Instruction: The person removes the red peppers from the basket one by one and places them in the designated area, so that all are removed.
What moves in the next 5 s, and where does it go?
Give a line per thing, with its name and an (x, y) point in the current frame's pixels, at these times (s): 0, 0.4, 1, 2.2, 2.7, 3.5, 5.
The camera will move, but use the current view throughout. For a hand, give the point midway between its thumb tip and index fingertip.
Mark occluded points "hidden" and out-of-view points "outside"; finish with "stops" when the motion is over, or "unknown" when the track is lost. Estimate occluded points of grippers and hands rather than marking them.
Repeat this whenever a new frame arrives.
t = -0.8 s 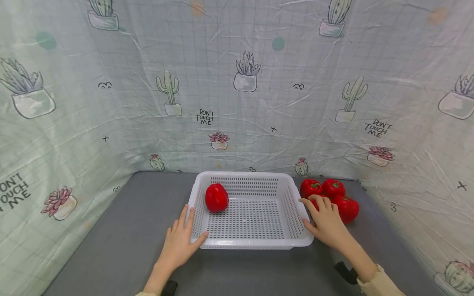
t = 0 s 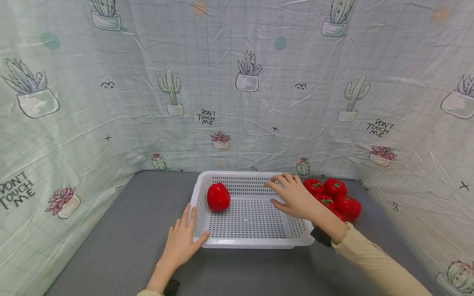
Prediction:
red bell pepper: (218, 197) (218, 197) (218, 197) (218, 197) (220, 197) (228, 198) (248, 204)
right hand: (267, 195) (251, 183) (229, 182) (221, 202) (219, 200) (223, 203) (244, 208)

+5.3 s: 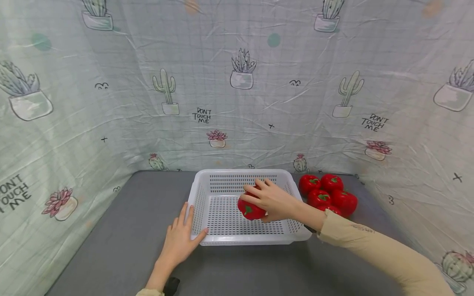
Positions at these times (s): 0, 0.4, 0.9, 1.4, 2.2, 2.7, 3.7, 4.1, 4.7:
red bell pepper: (253, 206) (265, 205) (283, 205) (309, 205) (347, 208) (360, 211) (356, 217) (355, 220) (354, 221)
right hand: (250, 210) (263, 213) (282, 209) (310, 206) (349, 205) (358, 206) (354, 216) (353, 220) unknown

